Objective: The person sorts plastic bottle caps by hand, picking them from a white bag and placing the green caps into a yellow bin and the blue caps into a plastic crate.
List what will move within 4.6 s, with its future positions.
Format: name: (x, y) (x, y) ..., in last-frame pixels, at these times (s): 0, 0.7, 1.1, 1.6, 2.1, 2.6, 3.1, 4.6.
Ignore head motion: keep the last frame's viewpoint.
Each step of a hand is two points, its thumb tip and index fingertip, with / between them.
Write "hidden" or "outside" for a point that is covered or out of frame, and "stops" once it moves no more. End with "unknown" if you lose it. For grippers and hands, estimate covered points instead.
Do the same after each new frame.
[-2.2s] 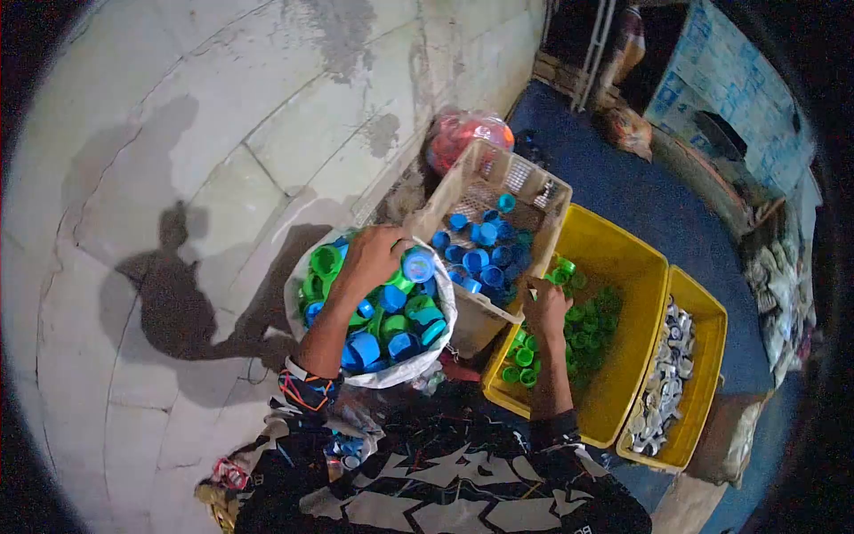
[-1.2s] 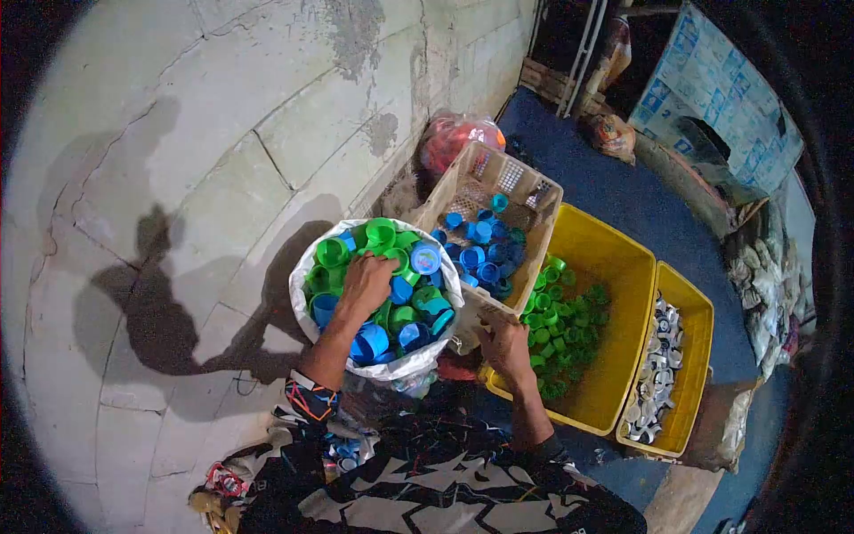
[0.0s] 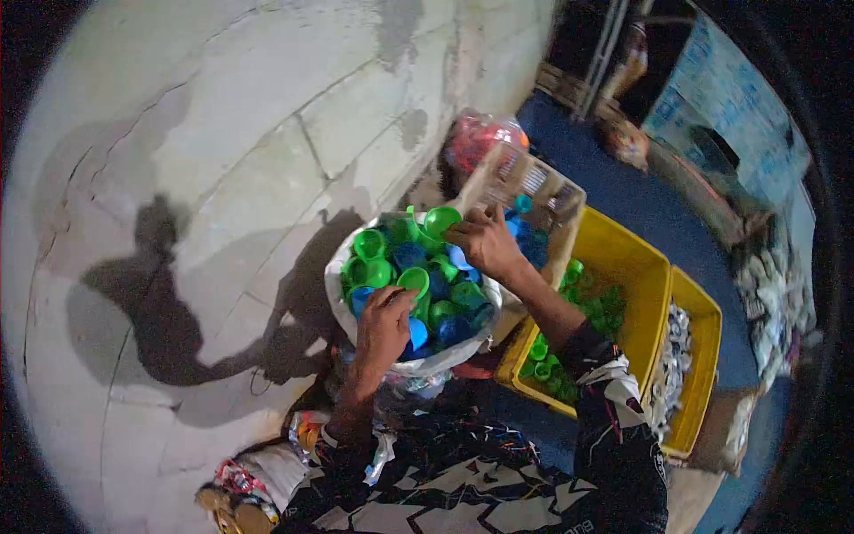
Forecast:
green plastic cap: (414, 283) (578, 365) hidden hidden hidden hidden hidden hidden
green plastic cap: (442, 223) (590, 384) hidden hidden hidden hidden hidden hidden
green plastic cap: (370, 244) (370, 244) (370, 244) (370, 244) (370, 244) (365, 263) (330, 330) hidden
left hand: (410, 306)/(415, 291) (565, 376)/(575, 371) (575, 377)/(576, 365) (519, 354)/(514, 344) (389, 276)/(368, 273) (368, 274)/(352, 266) (350, 343)/(332, 340) (574, 384)/(570, 375)
right hand: (465, 245)/(449, 235) (580, 399)/(583, 391) (596, 372)/(603, 360) (541, 346)/(546, 332) (511, 351)/(513, 337) (503, 314)/(502, 298) (389, 260)/(376, 251) (588, 389)/(598, 376)

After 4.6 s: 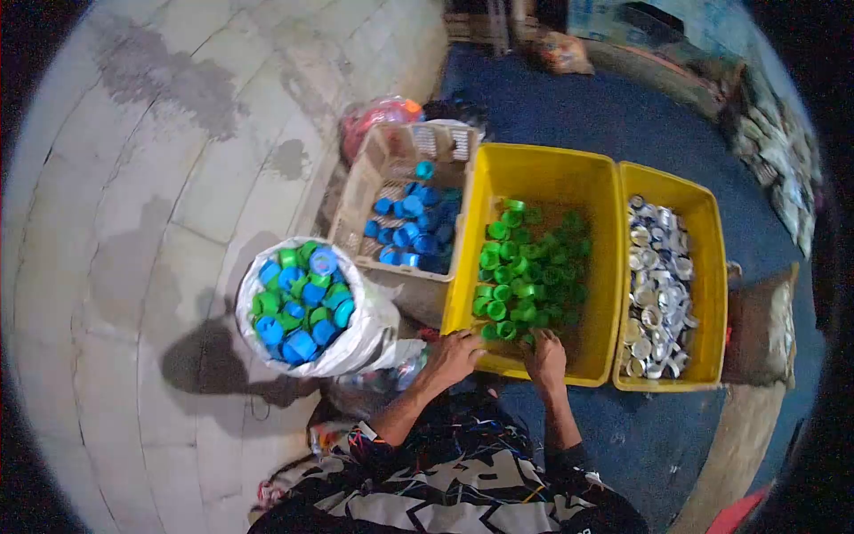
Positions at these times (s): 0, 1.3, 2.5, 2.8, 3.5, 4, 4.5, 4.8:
blue plastic cap: (270, 328) (265, 315) (225, 283) hidden hidden hidden hidden hidden
green plastic cap: hidden (304, 325) (300, 302) (340, 301) (359, 304) (463, 288) (574, 308) (572, 278)
green plastic cap: hidden hidden hidden (250, 309) (241, 292) (394, 289) (512, 270) (517, 258)
left hand: (483, 352)/(479, 342) (255, 328)/(251, 315) (228, 302)/(224, 295) (255, 312)/(247, 300) (240, 300)/(240, 299) (365, 300)/(371, 292) (510, 286)/(506, 282) (516, 279)/(515, 253)
right hand: (524, 349)/(534, 331) (355, 358)/(354, 344) (277, 321)/(285, 286) (327, 323)/(335, 301) (353, 337)/(352, 316) (453, 310)/(452, 306) (566, 329)/(568, 322) (566, 303)/(576, 285)

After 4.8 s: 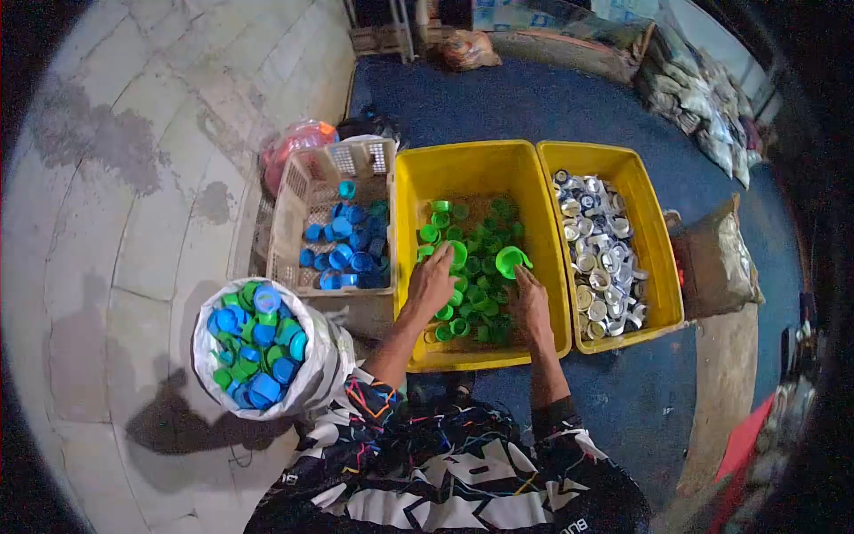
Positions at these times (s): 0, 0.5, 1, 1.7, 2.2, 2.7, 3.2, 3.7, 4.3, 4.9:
pair of blue plastic caps: (264, 390) (264, 390) (261, 386) (257, 379) (274, 349) (275, 350) (279, 352) (269, 331) (263, 257) hidden
teal plastic cap: (299, 346) (299, 346) (297, 353) (293, 362) (300, 366) (298, 372) (299, 379) (312, 361) (315, 280) hidden
left hand: (456, 275)/(450, 251) (361, 349)/(354, 349) (268, 387)/(271, 372) (250, 390)/(245, 384) (266, 367)/(262, 360) (266, 353)/(260, 351) (268, 363)/(260, 351) (259, 343)/(256, 336) (252, 271)/(244, 270) (242, 266)/(232, 258)
right hand: (510, 287)/(516, 268) (425, 331)/(424, 322) (309, 348)/(295, 342) (310, 362)/(295, 357) (321, 370)/(301, 360) (319, 379)/(303, 375) (321, 379)/(300, 374) (342, 382)/(315, 372) (341, 309)/(319, 295) (359, 273)/(352, 261)

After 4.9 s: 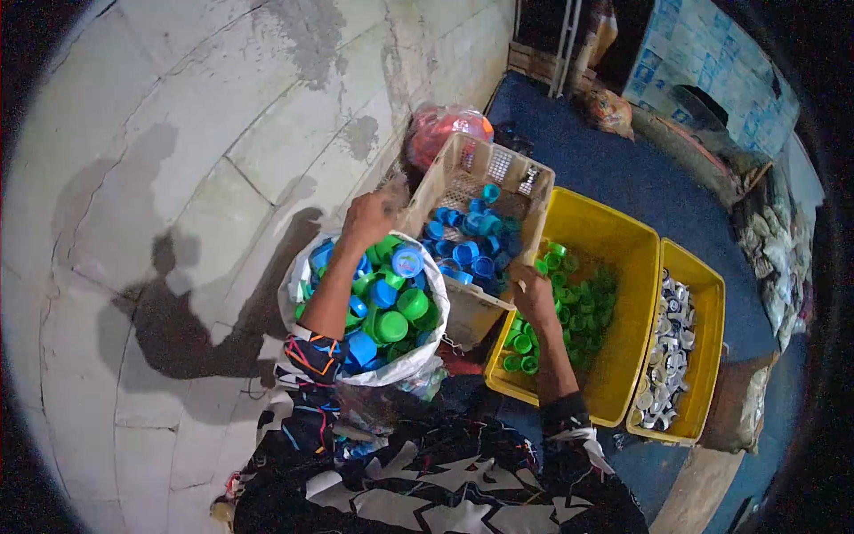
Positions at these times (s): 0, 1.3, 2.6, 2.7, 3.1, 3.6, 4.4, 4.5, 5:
green plastic cap: (390, 326) hidden (497, 333) (541, 349) (605, 307) hidden hidden hidden hidden
green plastic cap: (412, 303) (412, 303) (521, 353) (543, 366) (620, 331) hidden hidden hidden hidden
left hand: (401, 217)/(389, 203) (363, 338)/(357, 317) (501, 344)/(490, 316) (547, 357)/(535, 333) (599, 323)/(572, 310) (393, 271)/(392, 267) (351, 220)/(342, 228) (349, 225)/(340, 236) (332, 225)/(319, 229)
right hand: (513, 283)/(512, 268) (423, 317)/(404, 292) (528, 362)/(531, 347) (549, 368)/(550, 358) (620, 355)/(618, 350) (511, 301)/(509, 295) (403, 244)/(412, 243) (401, 244)/(407, 251) (422, 249)/(422, 256)

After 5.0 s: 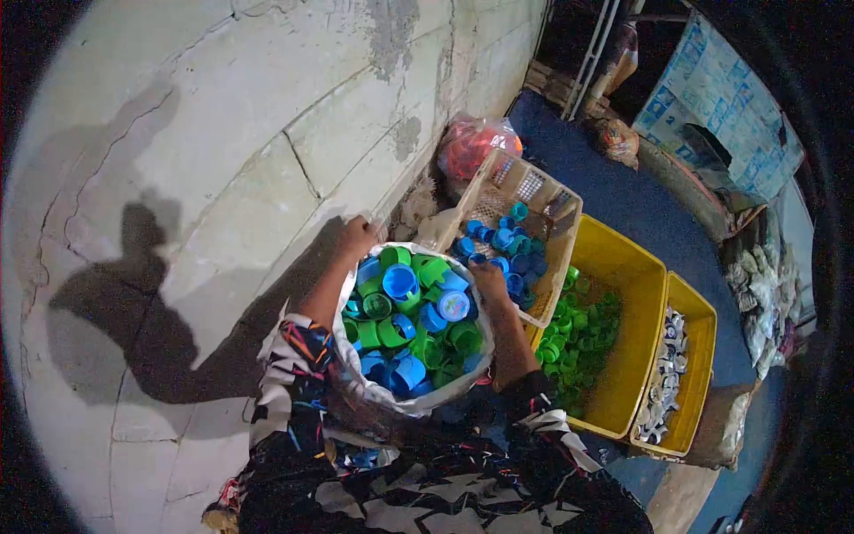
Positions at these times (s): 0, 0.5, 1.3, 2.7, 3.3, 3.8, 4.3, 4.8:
left hand: (386, 228)/(366, 230) (345, 287)/(343, 295) (353, 347)/(326, 345) (363, 368)/(368, 360) (349, 281)/(336, 288) (345, 269)/(348, 272) (351, 250)/(354, 255) (360, 244)/(359, 255)
right hand: (470, 263)/(466, 270) (483, 310)/(489, 318) (478, 354)/(479, 353) (471, 350)/(450, 345) (488, 311)/(486, 315) (489, 301)/(479, 301) (499, 281)/(491, 283) (466, 277)/(472, 277)

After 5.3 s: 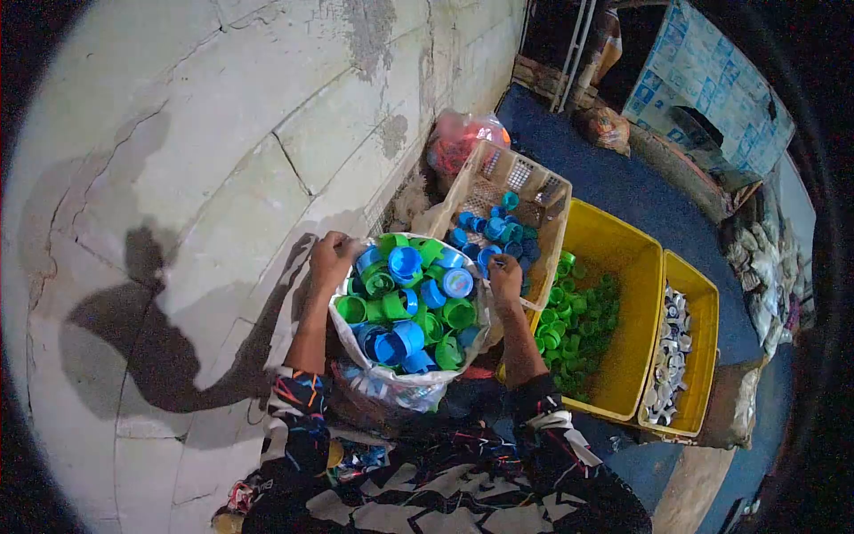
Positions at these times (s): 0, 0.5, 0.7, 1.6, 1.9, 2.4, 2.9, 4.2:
blue plastic cap: (404, 263) (406, 262) (406, 261) (417, 256) (474, 236) hidden hidden hidden
pale blue cap with white centre: (456, 282) (457, 282) (458, 281) (467, 287) (517, 267) hidden hidden hidden
green plastic cap: (458, 314) (458, 314) (458, 314) (458, 314) (458, 314) (458, 314) (458, 314) (480, 315)
left hand: (357, 245)/(346, 239) (402, 285)/(399, 264) (405, 283)/(401, 265) (415, 273)/(409, 264) (470, 251)/(465, 242) (491, 194)/(486, 184) (398, 259)/(388, 248) (446, 368)/(460, 362)
right hand: (488, 256)/(489, 258) (478, 280)/(483, 270) (471, 283)/(477, 270) (468, 309)/(471, 294) (518, 290)/(518, 278) (551, 233)/(550, 215) (535, 306)/(537, 295) (486, 337)/(489, 324)

